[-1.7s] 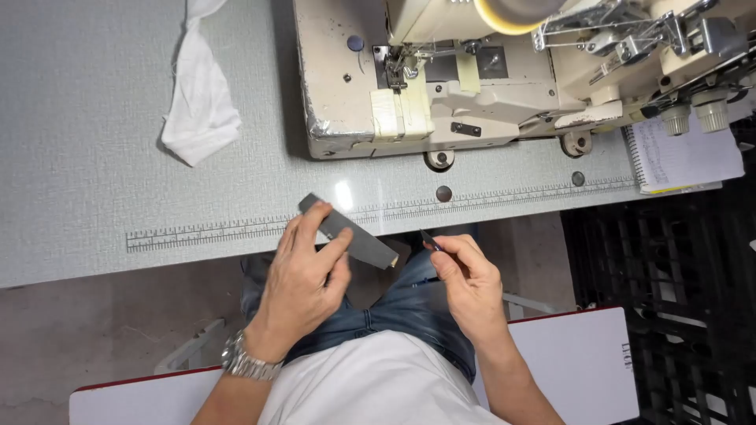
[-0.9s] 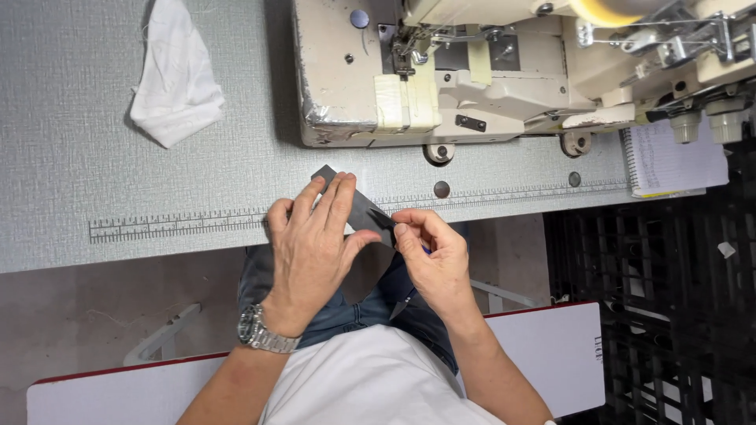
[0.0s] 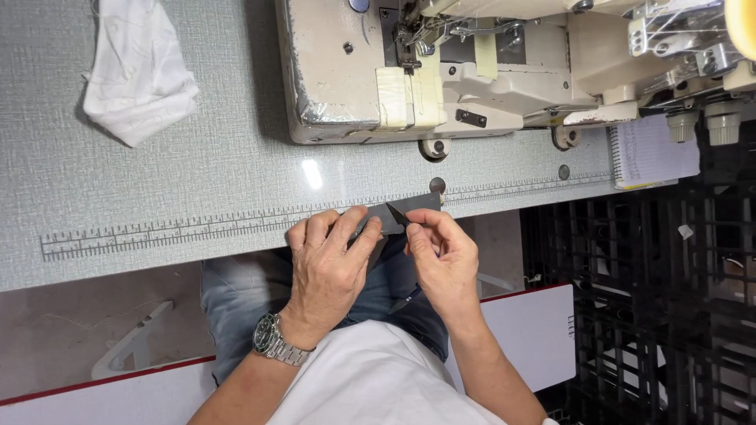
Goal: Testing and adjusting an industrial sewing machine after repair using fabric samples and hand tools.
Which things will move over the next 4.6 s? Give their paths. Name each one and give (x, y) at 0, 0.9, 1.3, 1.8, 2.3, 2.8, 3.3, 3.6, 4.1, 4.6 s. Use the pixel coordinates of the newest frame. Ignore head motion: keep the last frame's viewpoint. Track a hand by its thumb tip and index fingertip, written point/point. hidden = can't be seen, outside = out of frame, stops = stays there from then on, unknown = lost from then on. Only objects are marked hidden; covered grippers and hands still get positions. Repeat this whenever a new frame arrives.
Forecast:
blue-handled thread snips: (416, 246) (414, 239) (433, 245) (415, 250) (420, 240) (426, 243) (431, 259) (430, 252) (432, 244) (432, 242)
left hand: (379, 234)/(377, 227) (382, 230)/(378, 223) (380, 231)/(376, 223) (383, 232)/(376, 225) (382, 233)/(378, 225) (384, 237)/(385, 230) (387, 238)/(400, 233) stops

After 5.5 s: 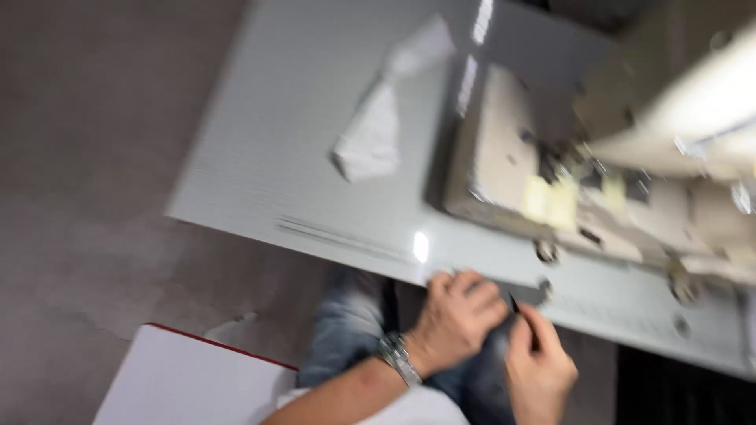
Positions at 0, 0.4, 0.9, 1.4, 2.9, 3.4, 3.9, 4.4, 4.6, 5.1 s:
dark gray sharpening stone: (496, 293) (481, 285) (503, 284) stops
blue-handled thread snips: (532, 334) (530, 311) (534, 329) (528, 328) (528, 330) (528, 322) (527, 315) (526, 338) (522, 337) (521, 335)
left hand: (496, 314)/(502, 308) (488, 297)/(488, 303) (502, 309)/(510, 300) (501, 304)/(508, 299) stops
right hand: (526, 322)/(522, 308) (526, 299)/(522, 287) (529, 313)/(523, 299) (520, 311)/(516, 298) (522, 313)/(517, 298) (521, 301)/(517, 288) (525, 300)/(519, 285) (524, 311)/(520, 303) (518, 308)/(514, 301) (519, 316)/(513, 295)

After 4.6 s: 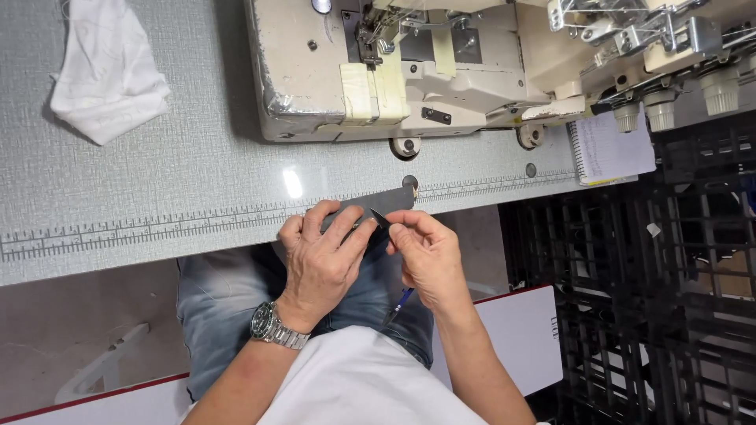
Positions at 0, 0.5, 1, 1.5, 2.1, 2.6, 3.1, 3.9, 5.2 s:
blue-handled thread snips: (405, 250) (402, 252) (400, 245) (398, 232) (410, 229) (403, 250) (398, 252) (400, 249) (418, 230)
right hand: (393, 224)/(388, 217) (396, 232)/(382, 214) (394, 224)/(382, 209) (394, 217)/(382, 200) (402, 209)/(391, 195) (387, 224)/(385, 219) (392, 235)/(380, 220) (395, 232)/(383, 216) (408, 215)/(397, 201)

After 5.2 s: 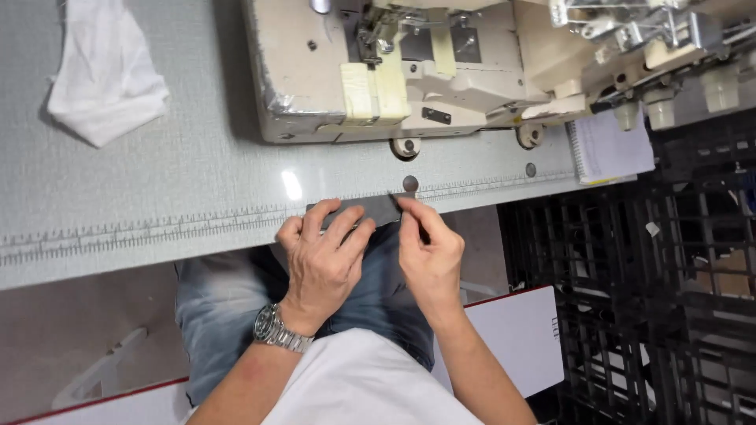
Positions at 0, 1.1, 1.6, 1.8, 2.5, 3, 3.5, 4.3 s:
blue-handled thread snips: (419, 231) (409, 244) (414, 229) (399, 252) (403, 245) (405, 293) (377, 290) (380, 284)
left hand: (364, 228)/(372, 226) (365, 227)/(374, 225) (362, 227)/(373, 223) (361, 226)/(373, 224) (363, 228)/(373, 226) (360, 235)/(369, 222) (353, 225)/(352, 221) (344, 187)/(358, 228)
right hand: (409, 216)/(398, 202) (404, 226)/(390, 211) (409, 212)/(400, 197) (396, 235)/(384, 221) (399, 226)/(387, 212) (393, 252)/(382, 258) (353, 240)/(349, 253) (355, 244)/(358, 256)

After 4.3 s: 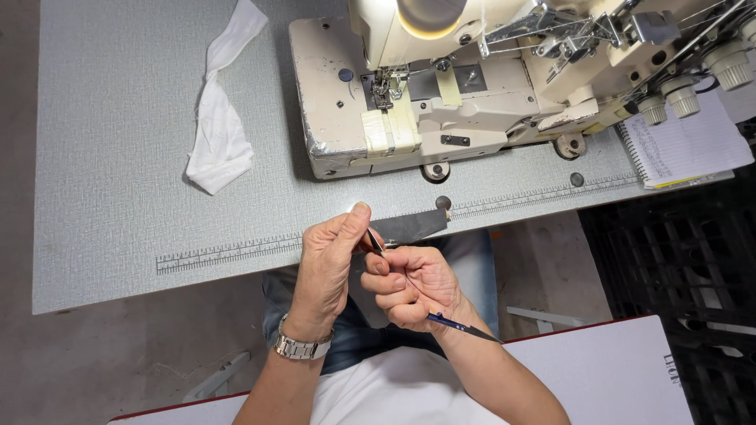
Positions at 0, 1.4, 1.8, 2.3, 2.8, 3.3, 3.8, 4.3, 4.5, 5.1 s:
blue-handled thread snips: (408, 289) (436, 257) (437, 240) (432, 261) (445, 244) (448, 257) (436, 250) (437, 255) (444, 236) (447, 256)
left hand: (363, 205)/(379, 239) (408, 243)/(406, 234) stops
right hand: (384, 255)/(386, 264) (428, 242)/(414, 230) (435, 226)/(420, 212) (427, 245)/(413, 231) (442, 229)/(427, 213) (432, 243)/(422, 230) (435, 237)/(423, 221) (433, 238)/(418, 223) (442, 222)/(429, 207) (431, 240)/(423, 228)

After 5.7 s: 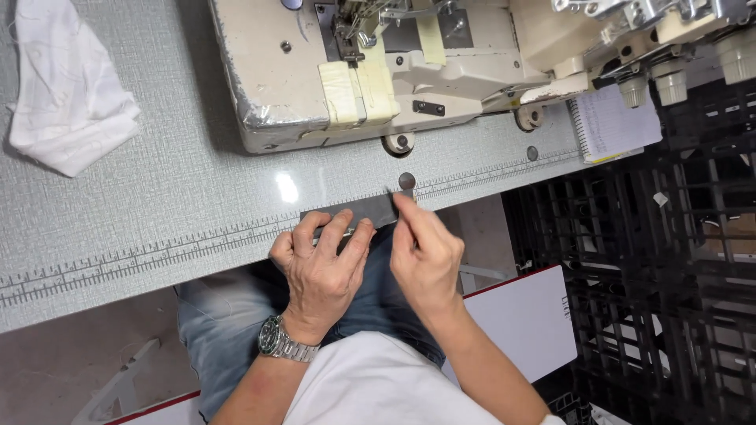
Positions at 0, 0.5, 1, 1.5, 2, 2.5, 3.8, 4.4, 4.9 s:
blue-handled thread snips: (411, 234) (403, 250) (417, 239) (419, 251) (402, 256) (412, 227) (405, 274) (401, 275) (399, 276)
right hand: (407, 215)/(391, 197) (397, 233)/(384, 216) (412, 216)/(399, 198) (398, 226)/(389, 211) (397, 236)/(383, 221) (410, 208)/(399, 192) (395, 244)/(385, 245) (387, 241)/(387, 248) (389, 240)/(386, 247)

